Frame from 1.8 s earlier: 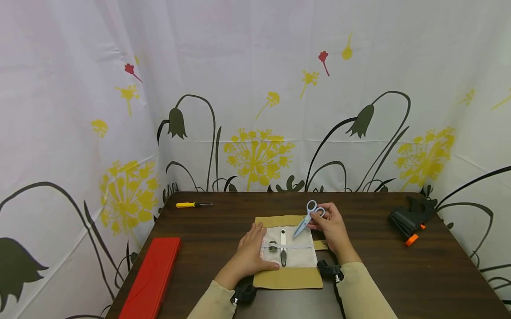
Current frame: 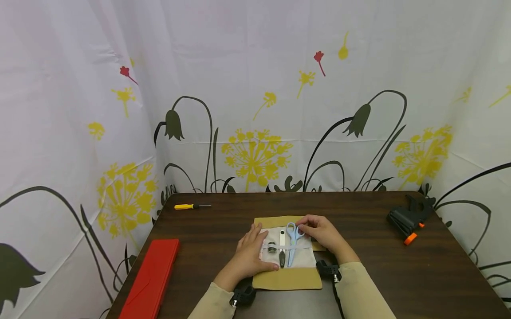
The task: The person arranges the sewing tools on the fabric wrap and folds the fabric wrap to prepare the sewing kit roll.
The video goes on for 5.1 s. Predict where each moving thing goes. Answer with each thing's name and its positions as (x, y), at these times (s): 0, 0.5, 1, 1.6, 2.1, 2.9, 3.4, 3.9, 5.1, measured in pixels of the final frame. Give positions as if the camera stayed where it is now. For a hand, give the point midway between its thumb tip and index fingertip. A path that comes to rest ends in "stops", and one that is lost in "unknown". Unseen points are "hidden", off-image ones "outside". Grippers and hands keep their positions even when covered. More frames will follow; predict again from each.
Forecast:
light blue scissors: (293, 242) (293, 242) (292, 243) (291, 243) (292, 245) (279, 221) (278, 222) (281, 223) (271, 223)
tan fabric sewing wrap: (287, 252) (287, 252) (287, 252) (287, 252) (287, 254) (276, 233) (276, 232) (285, 233) (278, 226)
right hand: (287, 224) (287, 226) (286, 227) (286, 229) (292, 218) (296, 216) (291, 222) stops

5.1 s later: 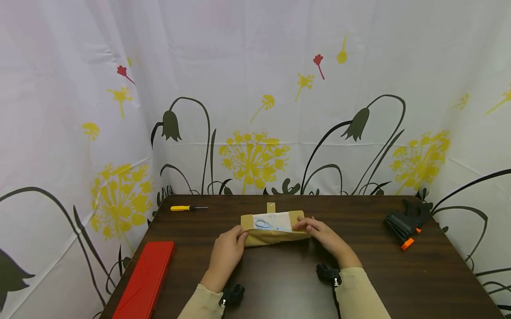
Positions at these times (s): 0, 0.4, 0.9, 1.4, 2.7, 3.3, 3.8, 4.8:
tan fabric sewing wrap: (275, 229) (274, 229) (276, 228) (275, 227) (276, 238) (278, 239) (275, 247) (273, 249)
left hand: (237, 234) (241, 230) (241, 234) (239, 231) (240, 230) (259, 245) stops
right hand: (287, 227) (285, 231) (285, 230) (284, 227) (285, 230) (300, 209) (281, 213) (263, 232)

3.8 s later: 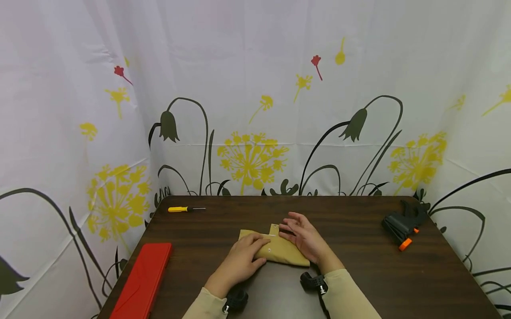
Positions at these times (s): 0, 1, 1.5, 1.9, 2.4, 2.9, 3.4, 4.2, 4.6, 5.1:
right hand: (280, 214) (261, 233) (262, 234) (260, 240) (261, 244) (262, 245) (263, 246) (262, 234) (260, 238) (262, 245)

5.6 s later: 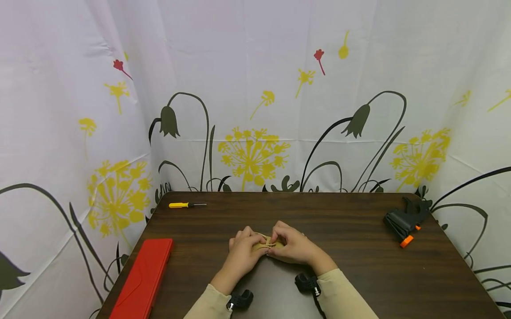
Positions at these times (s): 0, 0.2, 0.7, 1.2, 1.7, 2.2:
tan fabric sewing wrap: (271, 246) (270, 246) (269, 246) (280, 231) (281, 230) (280, 227)
left hand: (259, 246) (258, 245) (244, 236) stops
right hand: (260, 247) (260, 245) (261, 243) (285, 225) (289, 228) unknown

